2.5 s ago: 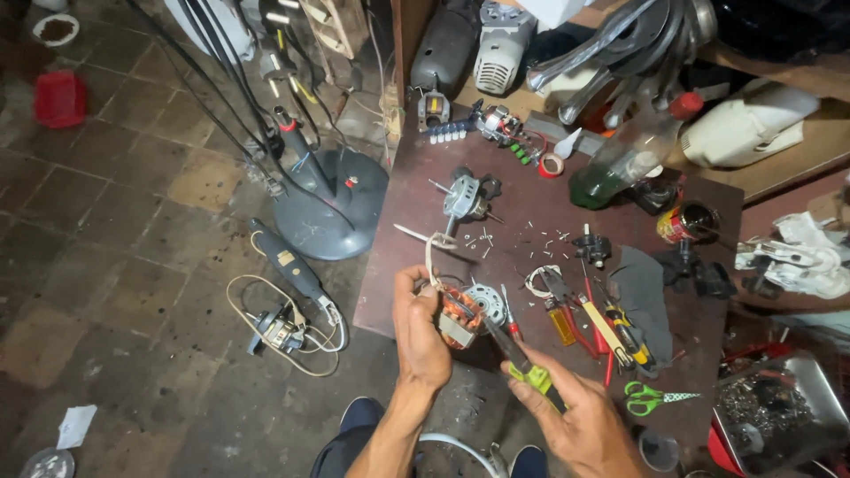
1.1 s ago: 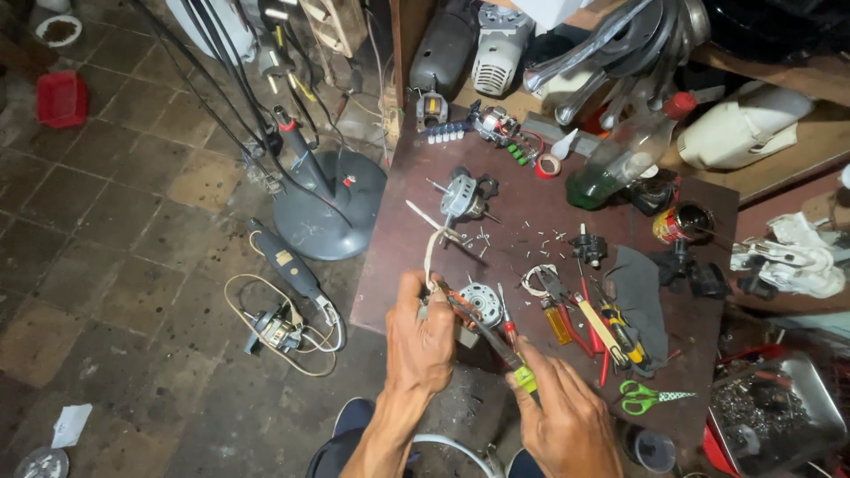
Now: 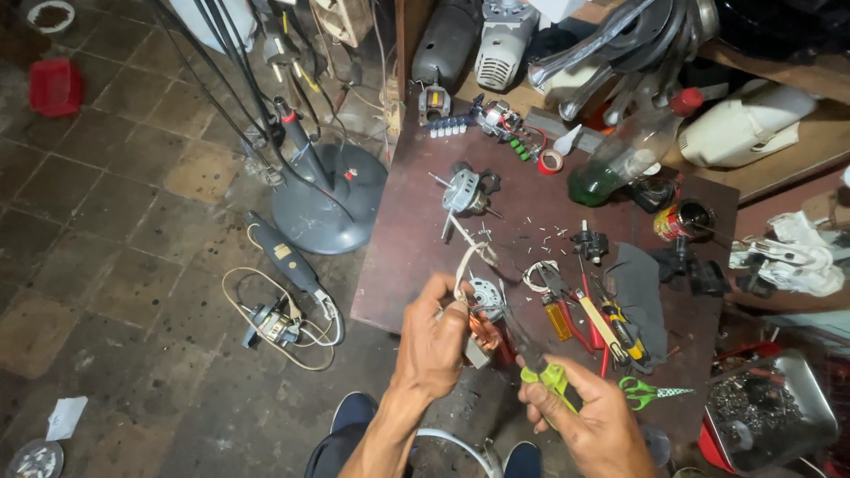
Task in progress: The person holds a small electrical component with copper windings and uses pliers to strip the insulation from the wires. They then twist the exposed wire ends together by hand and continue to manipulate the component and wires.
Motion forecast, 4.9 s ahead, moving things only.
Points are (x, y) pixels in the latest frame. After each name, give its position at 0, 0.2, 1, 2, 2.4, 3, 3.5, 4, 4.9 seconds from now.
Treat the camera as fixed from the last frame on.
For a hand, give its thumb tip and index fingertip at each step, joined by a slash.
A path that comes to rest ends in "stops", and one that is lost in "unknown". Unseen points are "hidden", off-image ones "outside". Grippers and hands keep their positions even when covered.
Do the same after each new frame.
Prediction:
motor stator with copper windings and white lead: (478, 337) (475, 335) (477, 337) (477, 335) (476, 334) (473, 329) (478, 352) (508, 422) (514, 367)
pliers with lime-green handles: (539, 369) (536, 372) (540, 387) (547, 381) (548, 379) (571, 375) (548, 326) (531, 319) (545, 328)
left hand: (459, 301)/(474, 299) (452, 302)/(469, 299) (450, 343)/(455, 286) (456, 346)/(444, 281) (458, 346)/(438, 281) (449, 348)/(424, 283) (439, 350)/(441, 293) (500, 401)/(485, 383) (507, 390)/(473, 322)
right hand: (531, 385)/(529, 363) (531, 390)/(531, 365) (540, 405)/(523, 383) (546, 396)/(530, 375) (549, 395)/(533, 369) (563, 386)/(544, 362) (537, 333)/(550, 327) (523, 331)/(539, 319) (543, 386)/(532, 364)

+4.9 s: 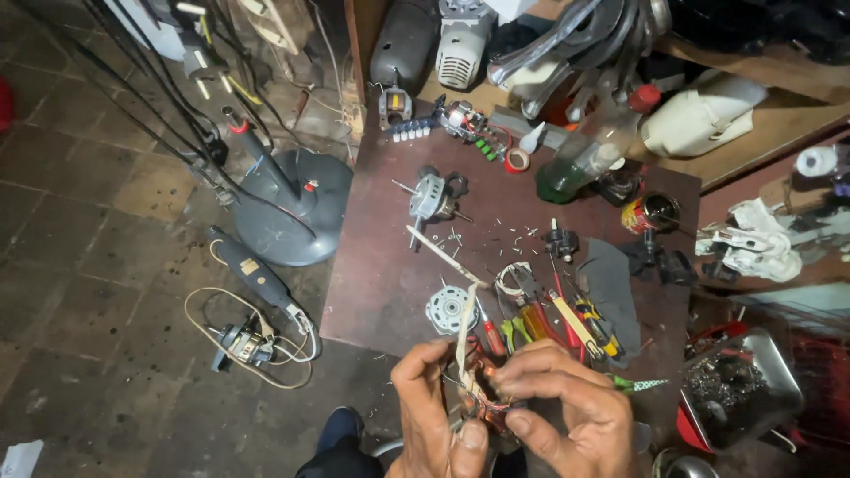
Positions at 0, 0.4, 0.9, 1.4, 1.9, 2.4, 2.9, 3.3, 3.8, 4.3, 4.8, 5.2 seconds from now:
motor stator with copper windings and white lead: (483, 393) (498, 416) (503, 431) (498, 429) (497, 426) (498, 420) (495, 414) (496, 415) (486, 406) (477, 402) stops
left hand: (476, 422)/(440, 344) (479, 442)/(451, 354) (468, 420)/(466, 358) (462, 423)/(460, 353) (469, 454)/(444, 367) (480, 445)/(447, 360) (484, 443)/(439, 358) (490, 454)/(438, 364) (477, 448)/(426, 368) (462, 437)/(414, 360) (464, 442)/(413, 364) (471, 445)/(418, 366)
right hand: (514, 415)/(502, 389) (525, 416)/(515, 415) (531, 418)/(518, 415) (526, 441)/(517, 413) (527, 463)/(539, 454) (530, 455)/(536, 447) (520, 432)/(517, 422) (525, 436)/(521, 428) (509, 438)/(510, 427) (520, 438)/(579, 437) (505, 438)/(564, 433) (501, 434)/(558, 434)

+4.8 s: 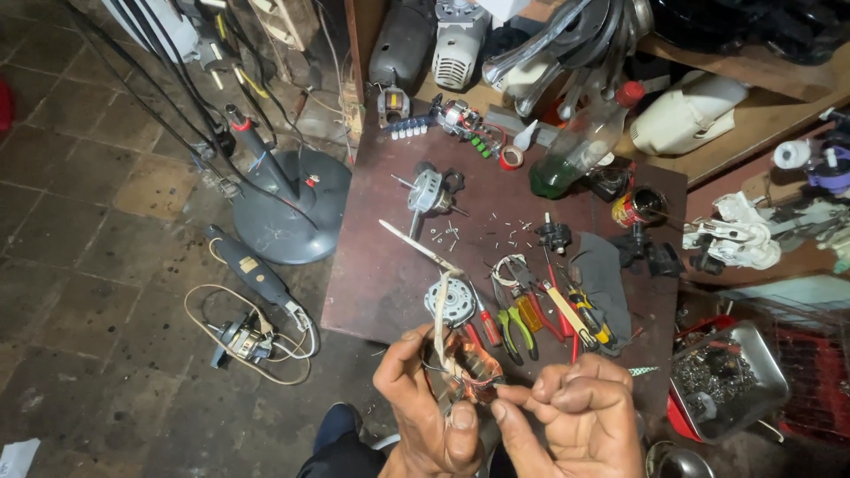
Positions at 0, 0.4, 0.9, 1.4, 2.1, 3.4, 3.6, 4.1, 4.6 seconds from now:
motor stator with copper windings and white lead: (473, 369) (477, 371) (478, 371) (479, 375) (488, 376) (484, 370) (482, 369) (486, 377) (490, 389)
left hand: (463, 407)/(414, 341) (469, 411)/(418, 343) (466, 409)/(419, 341) (466, 390)/(429, 326) (471, 388)/(444, 326) (471, 388)/(438, 325) (473, 387)/(437, 327) (484, 375)/(453, 320) (460, 357)/(476, 323)
right hand: (501, 408)/(556, 399) (497, 405)/(550, 401) (498, 407)/(556, 405) (502, 391)/(529, 380) (518, 388)/(544, 386) (508, 383)/(537, 418) (509, 381)/(531, 420) (510, 374)/(532, 406) (558, 390)/(587, 393)

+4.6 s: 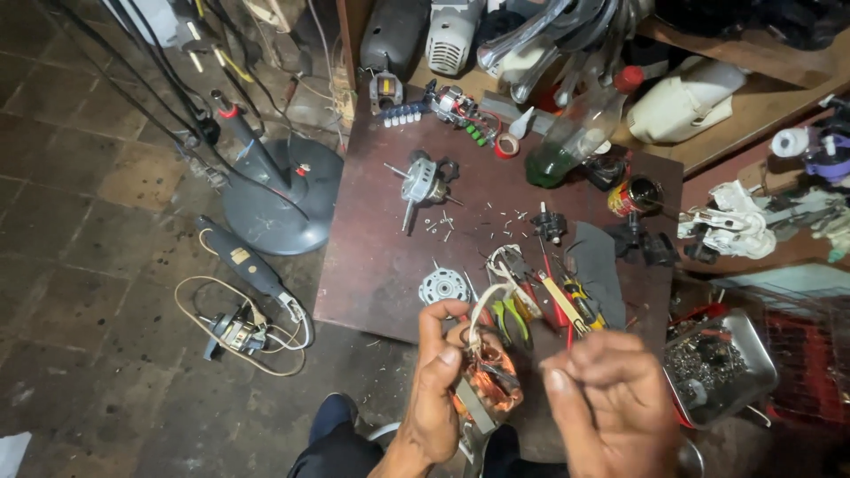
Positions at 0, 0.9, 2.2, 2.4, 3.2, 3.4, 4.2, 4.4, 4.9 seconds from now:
motor stator with copper windings and white lead: (486, 382) (488, 380) (492, 385) (493, 386) (488, 369) (487, 370) (486, 366) (479, 366) (476, 366)
left hand: (456, 351)/(472, 316) (466, 361)/(463, 309) (477, 365)/(470, 313) (476, 365)/(471, 313) (476, 386)/(457, 315) (476, 391)/(456, 320) (473, 386)/(451, 321) (475, 388)/(446, 324) (480, 391)/(445, 326)
right hand: (554, 383)/(585, 386) (551, 439)/(558, 426) (508, 383)/(553, 392) (508, 379)/(551, 392) (506, 380)/(538, 377) (504, 379)/(538, 374) (513, 376)/(529, 391) (505, 384)/(518, 398) (502, 373)/(554, 402)

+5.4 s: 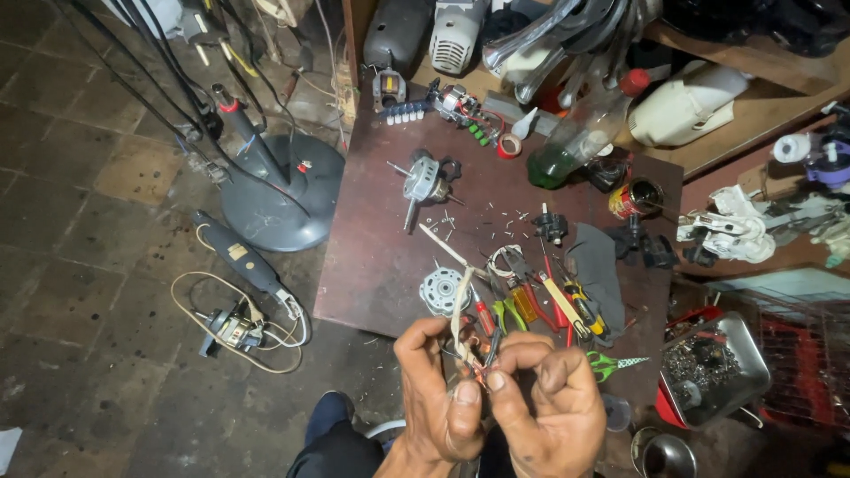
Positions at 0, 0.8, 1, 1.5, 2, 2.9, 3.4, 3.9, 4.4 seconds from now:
motor stator with copper windings and white lead: (478, 364) (482, 363) (484, 362) (488, 364) (490, 366) (488, 362) (483, 367) (495, 367) (498, 369)
left hand: (471, 387)/(439, 324) (466, 373)/(439, 317) (464, 371)/(435, 312) (469, 373)/(443, 316) (492, 381)/(454, 319) (486, 381)/(449, 317) (455, 354)/(439, 310) (482, 357)/(452, 306) (531, 387)/(461, 304)
right hand: (502, 375)/(549, 389) (518, 370)/(549, 368) (544, 353)/(545, 343) (514, 372)/(501, 361) (506, 379)/(509, 380) (504, 371)/(501, 375) (515, 353)/(501, 355) (519, 342)/(518, 327) (533, 341)/(528, 330)

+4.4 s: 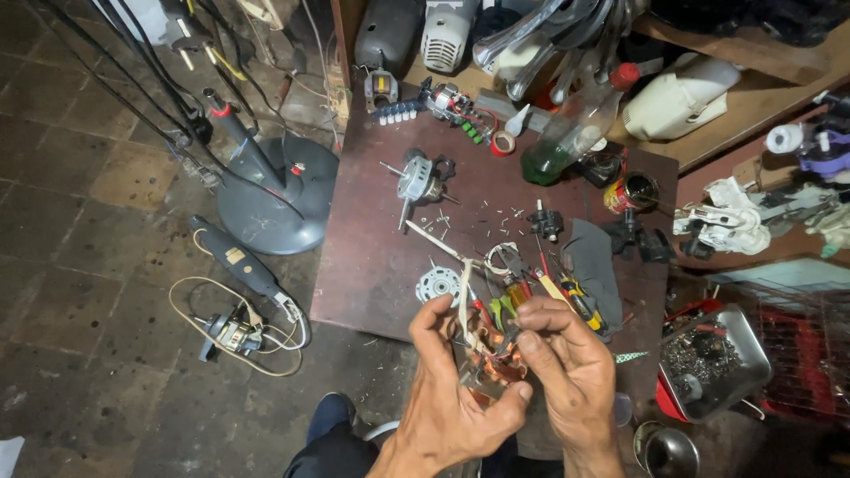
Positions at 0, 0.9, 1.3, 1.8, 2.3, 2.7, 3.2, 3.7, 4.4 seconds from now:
motor stator with copper windings and white lead: (491, 366) (490, 359) (490, 362) (495, 364) (487, 371) (492, 377) (500, 386) stops
left hand: (524, 384)/(454, 302) (517, 376)/(460, 304) (521, 373)/(459, 304) (527, 377)/(463, 305) (507, 381)/(459, 300) (508, 395)/(472, 304) (514, 411)/(487, 307) (515, 407)/(473, 303) (517, 403)/(471, 306)
right hand: (527, 338)/(522, 327) (523, 359)/(519, 336) (521, 361)/(519, 348) (527, 367)/(525, 358) (526, 354)/(528, 338) (534, 350)/(526, 337) (538, 360)/(528, 349) (547, 370)/(534, 358) (541, 373)/(543, 361)

